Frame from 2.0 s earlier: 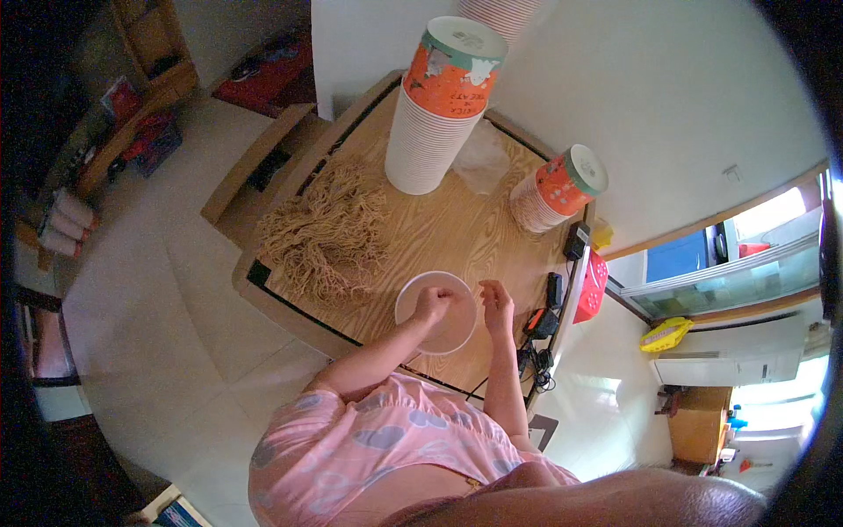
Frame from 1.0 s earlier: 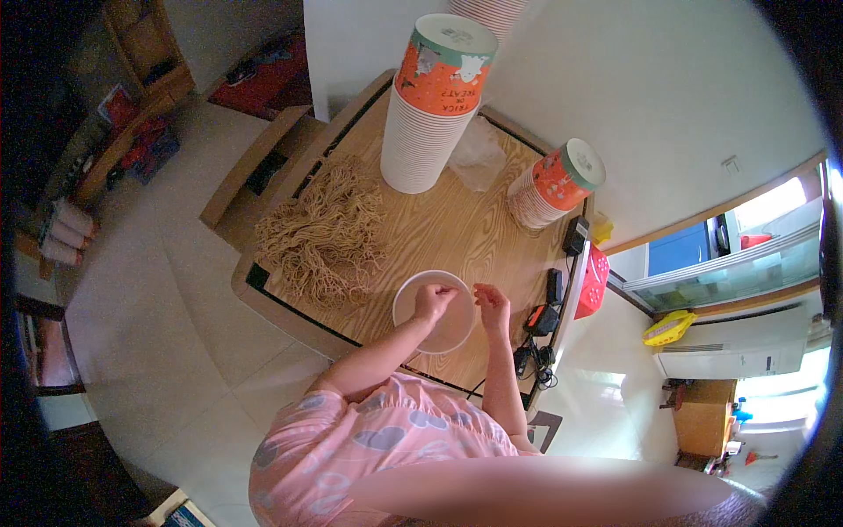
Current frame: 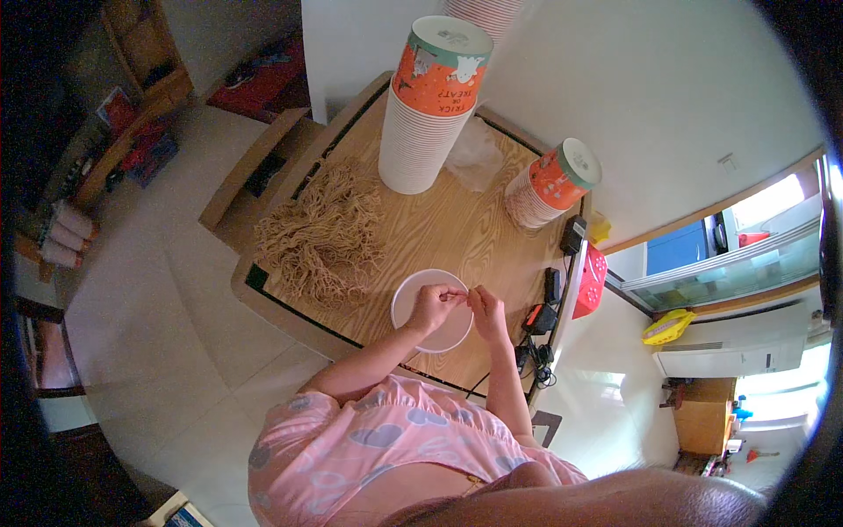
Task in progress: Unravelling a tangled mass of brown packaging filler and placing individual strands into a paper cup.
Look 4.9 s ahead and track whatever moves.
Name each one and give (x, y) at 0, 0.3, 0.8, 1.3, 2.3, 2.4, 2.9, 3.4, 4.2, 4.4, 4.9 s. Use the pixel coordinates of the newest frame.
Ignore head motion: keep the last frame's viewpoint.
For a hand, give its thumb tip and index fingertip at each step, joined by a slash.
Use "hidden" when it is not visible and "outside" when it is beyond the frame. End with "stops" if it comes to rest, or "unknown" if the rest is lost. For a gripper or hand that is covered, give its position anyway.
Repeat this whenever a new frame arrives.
orange paper cup with white interior: (432, 311) (431, 311) (432, 312) (430, 312) (439, 331) (440, 338) (440, 346) stops
right hand: (474, 293)/(471, 301) (481, 287)/(476, 287) (473, 289)/(467, 287) (469, 290)/(462, 290) (480, 281)/(478, 280) (476, 284)/(475, 283) (464, 300)/(468, 297) (469, 287)/(469, 289) (472, 284)/(471, 287) (475, 282)/(472, 281) (462, 286)/(465, 290)

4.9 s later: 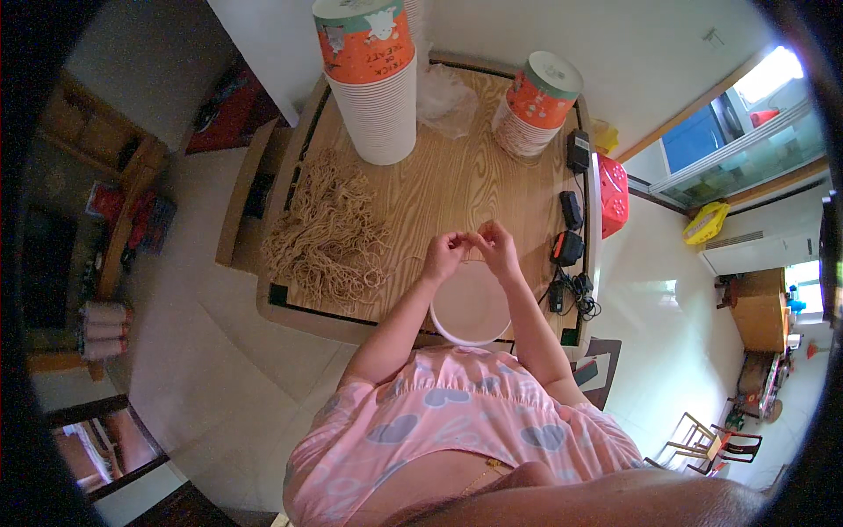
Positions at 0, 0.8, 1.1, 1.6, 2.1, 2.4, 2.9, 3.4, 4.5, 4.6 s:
right hand: (471, 238)/(476, 241) (465, 260)/(471, 256) (470, 254)/(474, 252) stops

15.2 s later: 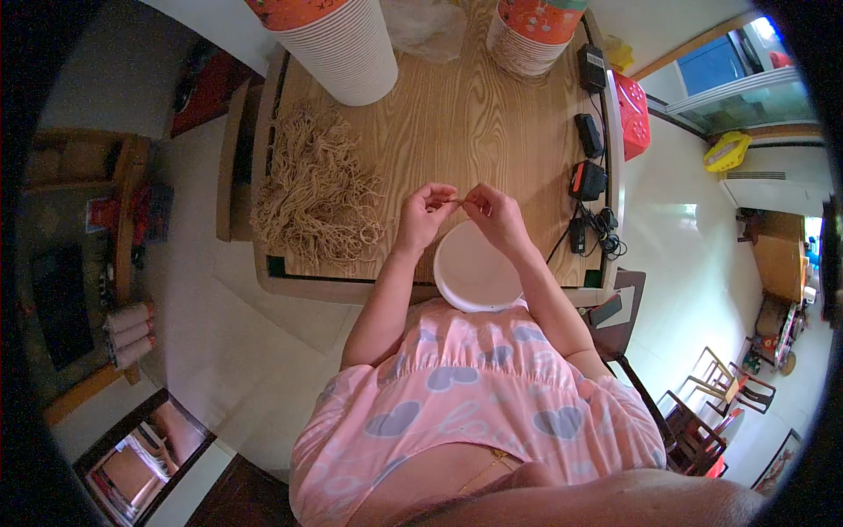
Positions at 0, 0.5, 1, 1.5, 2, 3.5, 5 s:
left hand: (455, 203)/(452, 192) (453, 200)/(454, 200) (451, 192)/(452, 195) (447, 199)/(448, 199) (450, 198)/(452, 198) (449, 201)/(451, 198) (448, 181)/(444, 184)

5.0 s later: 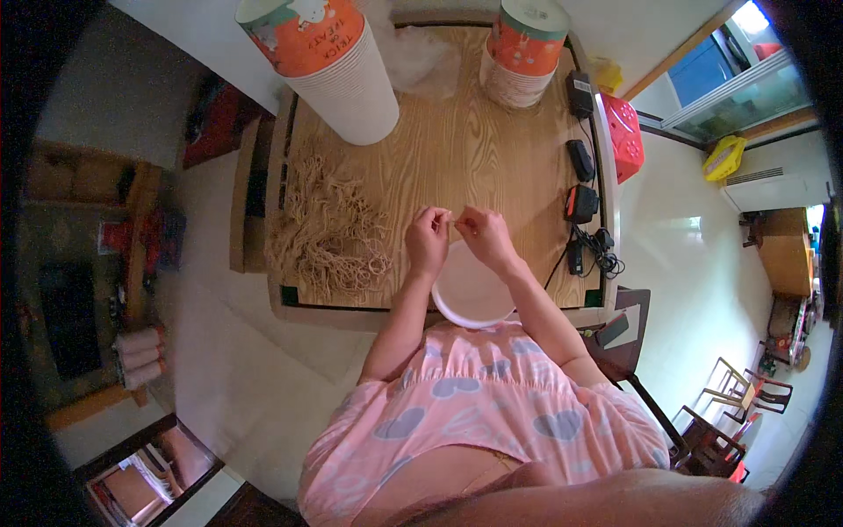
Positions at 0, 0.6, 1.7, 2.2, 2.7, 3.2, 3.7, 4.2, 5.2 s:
single brown twine strand: (452, 220) (461, 215) (468, 216) (469, 238) (470, 236) (472, 247) (464, 237) (459, 237) (467, 253)
left hand: (448, 213)/(444, 216) (456, 207)/(455, 206) (462, 204)/(456, 206) (443, 215)/(447, 204) (467, 227)/(470, 224) (455, 237)/(456, 233) (467, 228)/(465, 225) (457, 231)/(454, 229) (461, 242)/(459, 236)
right hand: (462, 222)/(466, 219) (465, 212)/(464, 218) (471, 216)/(472, 222) (472, 234)/(472, 240) (474, 244)/(474, 241) (484, 253)/(484, 248) (467, 237)/(465, 240) (463, 239)/(465, 246) (483, 265)/(485, 259)

